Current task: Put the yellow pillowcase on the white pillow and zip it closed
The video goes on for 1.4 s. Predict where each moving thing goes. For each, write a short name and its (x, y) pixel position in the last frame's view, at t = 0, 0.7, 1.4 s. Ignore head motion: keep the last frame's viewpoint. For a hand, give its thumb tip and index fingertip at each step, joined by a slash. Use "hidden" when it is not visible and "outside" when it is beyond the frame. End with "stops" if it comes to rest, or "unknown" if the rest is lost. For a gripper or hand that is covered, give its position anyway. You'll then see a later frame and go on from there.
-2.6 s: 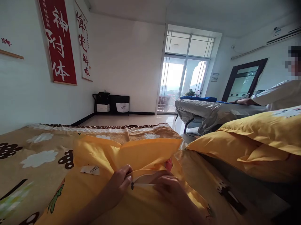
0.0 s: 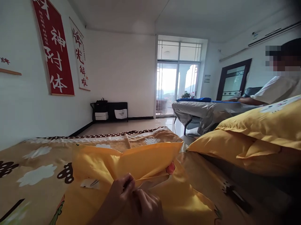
pillow in yellow rabbit pillowcase: (132, 194) (130, 200) (130, 202)
left hand: (136, 179)/(131, 189) (136, 184)/(137, 194) (131, 208)/(140, 213)
right hand: (135, 196)/(134, 201) (172, 178)/(171, 182) (181, 170)/(183, 175)

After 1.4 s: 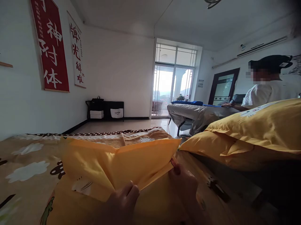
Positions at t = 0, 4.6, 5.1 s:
pillow in yellow rabbit pillowcase: (125, 194) hidden (128, 184)

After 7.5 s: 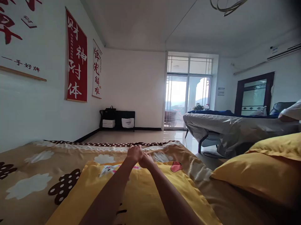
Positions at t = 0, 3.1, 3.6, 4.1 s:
pillow in yellow rabbit pillowcase: (135, 203) (136, 202) (136, 220) outside

